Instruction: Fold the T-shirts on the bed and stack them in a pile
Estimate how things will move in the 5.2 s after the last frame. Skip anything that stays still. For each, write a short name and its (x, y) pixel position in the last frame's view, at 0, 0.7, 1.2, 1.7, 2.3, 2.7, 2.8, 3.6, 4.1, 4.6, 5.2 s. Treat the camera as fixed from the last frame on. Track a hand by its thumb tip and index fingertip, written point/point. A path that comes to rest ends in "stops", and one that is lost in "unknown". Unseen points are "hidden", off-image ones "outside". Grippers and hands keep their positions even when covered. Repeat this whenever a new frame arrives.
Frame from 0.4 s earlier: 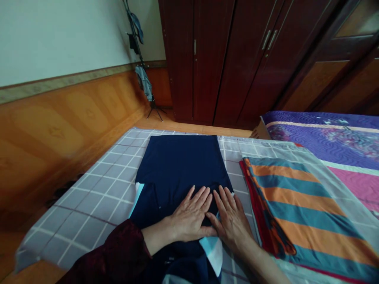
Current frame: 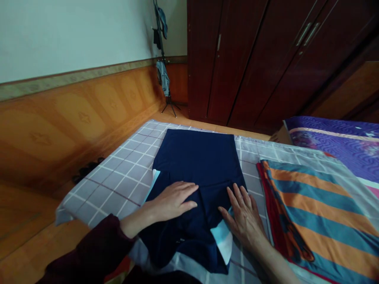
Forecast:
navy blue T-shirt: (195, 185) (195, 185) (195, 185) (187, 188) (186, 190) (190, 189) (190, 189) (192, 184) (191, 186) (191, 188) (192, 167)
left hand: (197, 207)/(200, 191) (176, 204)/(178, 185) outside/(172, 246) (156, 268)/(162, 258) outside/(185, 264) (136, 259)/(159, 231) (137, 258)/(159, 231) (143, 223)/(164, 220) unknown
right hand: (221, 207)/(228, 189) (221, 207)/(227, 190) (202, 279)/(197, 259) (194, 280)/(179, 262) outside/(192, 262) (223, 280)/(204, 255) (223, 277)/(204, 254) (215, 242)/(209, 243) unknown

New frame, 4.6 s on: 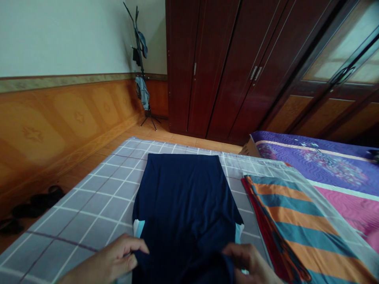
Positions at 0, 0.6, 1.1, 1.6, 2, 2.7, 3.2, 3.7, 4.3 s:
navy blue T-shirt: (186, 219) (183, 191) (183, 208) (183, 214) (184, 212) stops
left hand: (137, 253)/(147, 247) (145, 189)/(142, 183) (143, 221)/(147, 204) (168, 180)/(166, 180) (170, 172)/(171, 168) (152, 191)/(150, 192) (153, 194)/(151, 193) (153, 192)/(155, 186) (173, 177)/(173, 174)

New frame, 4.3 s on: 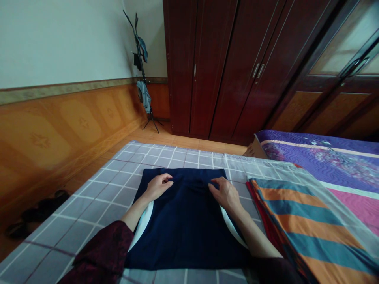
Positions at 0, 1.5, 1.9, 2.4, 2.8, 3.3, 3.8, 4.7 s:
left hand: (172, 183)/(172, 178) (168, 184)/(168, 182) (168, 186)/(169, 183) (172, 193)/(177, 179) (172, 193)/(180, 184) (173, 188)/(178, 185) (165, 176)/(169, 171) (200, 181)/(203, 184)
right hand: (210, 184)/(211, 182) (193, 180)/(187, 180) (194, 182)/(186, 180) (194, 188)/(184, 189) (193, 189)/(184, 190) (184, 192)/(183, 187) (194, 181)/(193, 173) (200, 239)/(203, 212)

